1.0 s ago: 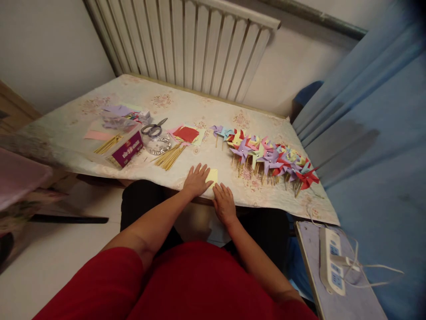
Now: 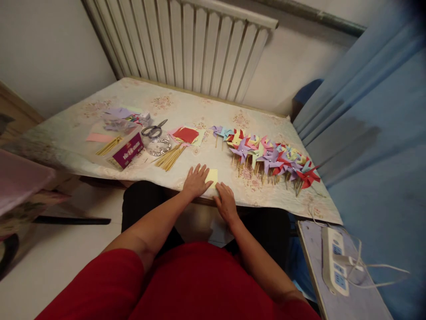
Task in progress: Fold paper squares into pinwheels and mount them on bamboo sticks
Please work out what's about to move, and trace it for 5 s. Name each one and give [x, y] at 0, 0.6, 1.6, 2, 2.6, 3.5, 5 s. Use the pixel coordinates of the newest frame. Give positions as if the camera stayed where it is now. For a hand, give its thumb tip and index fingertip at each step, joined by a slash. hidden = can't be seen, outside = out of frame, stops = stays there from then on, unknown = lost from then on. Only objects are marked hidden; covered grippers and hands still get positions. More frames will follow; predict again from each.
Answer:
right hand: [216, 195]/[215, 184] [208, 184]/[208, 175] [210, 187]/[215, 173] [211, 194]/[212, 180] [213, 200]/[213, 185] [219, 175]/[215, 167] [213, 179]/[209, 171]

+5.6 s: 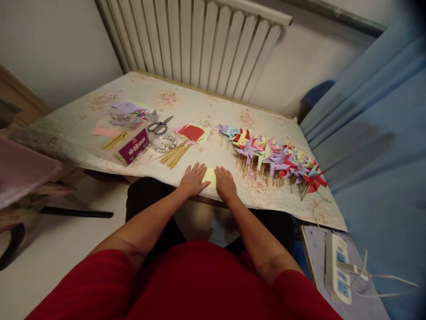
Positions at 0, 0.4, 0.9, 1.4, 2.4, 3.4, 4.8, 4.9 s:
pale yellow paper square: [211, 177] [211, 177] [211, 177] [211, 176] [197, 135] [192, 140] [192, 146] [192, 146]
right hand: [218, 178]/[214, 170] [218, 178]/[214, 170] [218, 178]/[214, 171] [223, 176]/[220, 167] [227, 174]/[226, 168] [216, 158]/[216, 158] [216, 162]/[219, 159] [215, 162]/[218, 159]

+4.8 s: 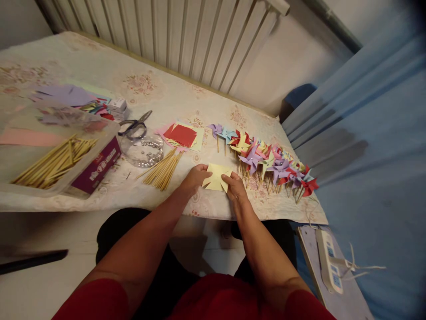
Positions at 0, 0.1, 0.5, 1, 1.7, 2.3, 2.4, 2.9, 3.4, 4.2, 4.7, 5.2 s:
left hand: [214, 174]/[212, 170] [213, 174]/[212, 170] [212, 172]/[210, 168] [214, 172]/[211, 167] [211, 177]/[217, 168] [213, 179]/[221, 164] [214, 181]/[222, 171] [216, 179]/[215, 178] [216, 177]/[214, 179] [216, 178]/[214, 178] [215, 178]/[214, 179] [215, 172]/[209, 164]

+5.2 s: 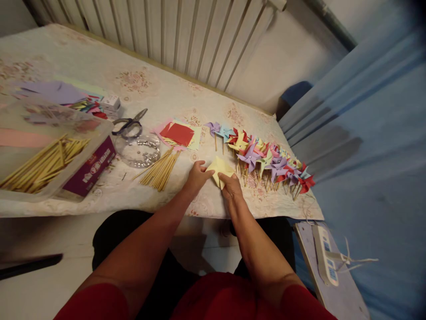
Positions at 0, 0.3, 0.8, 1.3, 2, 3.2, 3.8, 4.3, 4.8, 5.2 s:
pale yellow paper square: [219, 170] [216, 168] [213, 167] [211, 167] [211, 167] [212, 167] stops
left hand: [213, 171]/[207, 163] [215, 172]/[212, 168] [213, 169]/[212, 171] [211, 170]/[210, 169] [213, 169]/[212, 169] [214, 169]/[211, 174] stops
right hand: [218, 173]/[221, 165] [214, 170]/[218, 162] [212, 168]/[215, 162] [211, 169]/[214, 162] [212, 168]/[217, 164] [216, 173]/[214, 177] stops

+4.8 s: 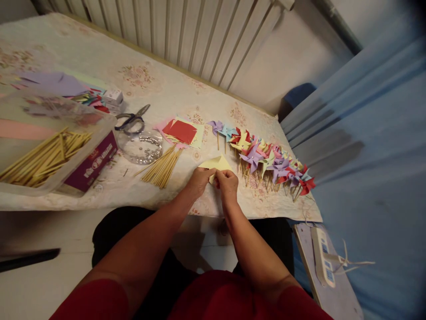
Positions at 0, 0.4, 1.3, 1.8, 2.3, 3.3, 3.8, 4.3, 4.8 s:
pale yellow paper square: [217, 167] [217, 167] [221, 174] [222, 175] [222, 176] [217, 165] stops
left hand: [220, 169]/[216, 174] [219, 169]/[216, 174] [222, 177]/[225, 172] [221, 179]/[226, 173] [223, 177]/[225, 174] [217, 167]/[216, 169] [214, 163]/[214, 167] [216, 165]/[215, 169] [217, 166]/[216, 171]
right hand: [217, 171]/[217, 178] [218, 172]/[217, 178] [221, 174]/[221, 170] [222, 177]/[219, 172] [222, 178]/[220, 171] [215, 166]/[217, 161] [226, 177]/[228, 172] [219, 171]/[218, 173] [218, 169]/[219, 173]

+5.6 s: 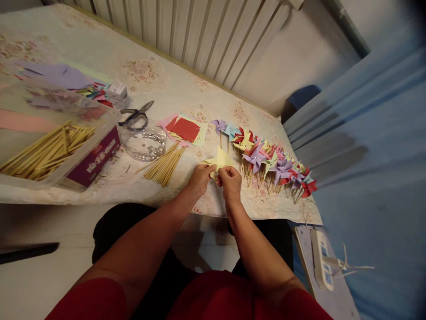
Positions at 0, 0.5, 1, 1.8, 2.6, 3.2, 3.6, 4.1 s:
pale yellow paper square: [220, 163] [220, 163] [221, 164] [225, 174] [226, 163] [219, 163] stops
left hand: [220, 164]/[216, 171] [219, 165]/[216, 170] [220, 167]/[219, 167] [225, 177]/[226, 172] [224, 169]/[223, 166] [220, 164]/[217, 167] stops
right hand: [220, 170]/[220, 173] [220, 169]/[220, 172] [246, 161]/[246, 164] [223, 174]/[224, 172] unknown

